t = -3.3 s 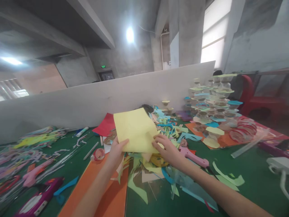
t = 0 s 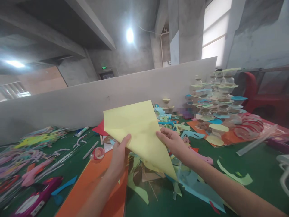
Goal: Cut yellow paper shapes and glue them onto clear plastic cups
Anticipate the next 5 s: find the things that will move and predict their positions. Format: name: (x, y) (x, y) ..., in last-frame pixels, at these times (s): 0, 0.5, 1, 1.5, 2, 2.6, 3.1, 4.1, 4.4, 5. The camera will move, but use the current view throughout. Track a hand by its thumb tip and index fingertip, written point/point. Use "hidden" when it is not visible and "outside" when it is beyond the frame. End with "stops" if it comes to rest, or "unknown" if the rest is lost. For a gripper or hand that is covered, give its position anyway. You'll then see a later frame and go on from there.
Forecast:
yellow paper sheet: (138, 131) (141, 129) (147, 133) (142, 132) (147, 130) (131, 125) (150, 123) (141, 126) (130, 125) (134, 128)
left hand: (131, 133)/(131, 128) (130, 131)/(132, 135) (120, 128)/(127, 130) (121, 128)/(125, 128) (126, 131)/(125, 135) (121, 132)/(121, 135) (126, 138)/(124, 139) (123, 134)/(122, 132) (116, 134)/(115, 133) (123, 132)/(124, 131)
right hand: (156, 131)/(162, 139) (157, 130)/(162, 137) (160, 128)/(164, 135) (158, 130)/(161, 136) (162, 127)/(164, 132) (152, 126)/(145, 128) (125, 146)/(121, 134) (142, 136)/(142, 135) (161, 126)/(159, 126) (168, 131)/(164, 130)

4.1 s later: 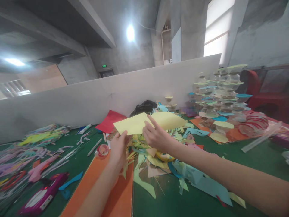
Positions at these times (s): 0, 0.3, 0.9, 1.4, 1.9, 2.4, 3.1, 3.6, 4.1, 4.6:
yellow paper sheet: (145, 122) (135, 122) (139, 125) (133, 124) (129, 123) (132, 127) (133, 128) (136, 128) (134, 122) (140, 122)
left hand: (128, 131)/(127, 129) (120, 130)/(119, 130) (127, 129)/(129, 128) (122, 128)/(122, 123) (123, 126)/(123, 122) (124, 128)/(122, 122) (124, 128)/(124, 124) (158, 140)/(160, 145) (151, 136)/(155, 142) (139, 130)/(141, 132)
right hand: (147, 132)/(146, 131) (166, 122)/(163, 123) (173, 128)/(169, 127) (164, 134)/(165, 125) (158, 134)/(160, 140) (156, 136)/(161, 147) (156, 139)/(163, 150) (155, 137)/(160, 149) stops

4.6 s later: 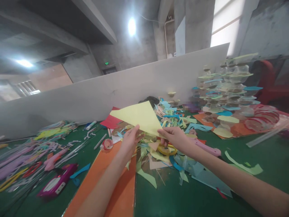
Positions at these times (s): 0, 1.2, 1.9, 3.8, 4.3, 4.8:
yellow paper sheet: (141, 117) (148, 118) (145, 128) (144, 118) (133, 115) (117, 110)
left hand: (140, 125)/(142, 127) (122, 122)/(128, 123) (152, 132)/(157, 137) unknown
right hand: (156, 130)/(162, 143) (160, 126)/(166, 139) (156, 133)/(160, 145) (159, 123)/(152, 134) (170, 118)/(160, 125) (155, 136)/(152, 140)

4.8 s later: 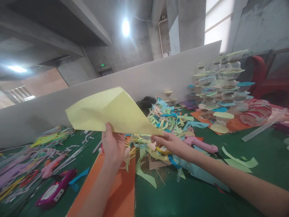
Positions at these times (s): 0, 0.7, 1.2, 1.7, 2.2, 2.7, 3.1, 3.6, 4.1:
yellow paper sheet: (113, 113) (129, 121) (142, 121) (136, 113) (126, 109) (125, 110) (119, 108) (116, 108) (125, 108)
yellow and red scissors: (162, 148) (162, 148) (162, 148) (162, 148) (160, 142) (155, 147) (155, 137) hidden (159, 130)
left hand: (108, 122)/(109, 115) (121, 125)/(121, 125) (134, 125)/(132, 120) (136, 128)/(133, 121) (127, 126)/(122, 118) (126, 126)/(121, 118) (122, 125)/(117, 119) (119, 124)/(115, 119) (122, 124)/(120, 119)
right hand: (152, 136)/(150, 141) (152, 141)/(151, 141) (156, 129)/(161, 140) (163, 143)/(164, 142) (166, 144)/(165, 140) (161, 150)/(163, 150) (166, 142)/(159, 139) (152, 132)/(162, 140) (155, 132)/(164, 144)

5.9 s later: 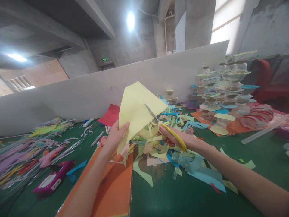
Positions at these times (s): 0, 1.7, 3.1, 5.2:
yellow paper sheet: (137, 112) (142, 113) (144, 119) (149, 133)
left hand: (130, 122)/(130, 119) (136, 126)/(134, 126) (137, 124)/(137, 120) (145, 132)/(145, 132)

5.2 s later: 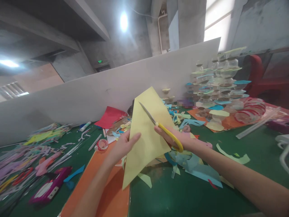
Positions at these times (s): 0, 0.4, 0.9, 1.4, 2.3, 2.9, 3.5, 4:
yellow paper sheet: (145, 134) (144, 142) (143, 144) (130, 137) (146, 135) (137, 124) (143, 128) (143, 123)
yellow and red scissors: (159, 127) (159, 128) (159, 127) (157, 143) (160, 148) stops
left hand: (141, 133)/(142, 133) (142, 132)/(142, 132) (143, 133)/(144, 132) (129, 125)/(131, 126) (132, 125)/(126, 120) (129, 128)/(127, 123) (127, 127)/(126, 123) (135, 128)/(134, 124)
right hand: (151, 130)/(162, 137) (151, 133)/(164, 141) (150, 130)/(165, 142) (151, 141)/(161, 147) (156, 123)/(164, 129) (158, 121)/(166, 126) (166, 125)/(157, 113) (162, 117)/(167, 126)

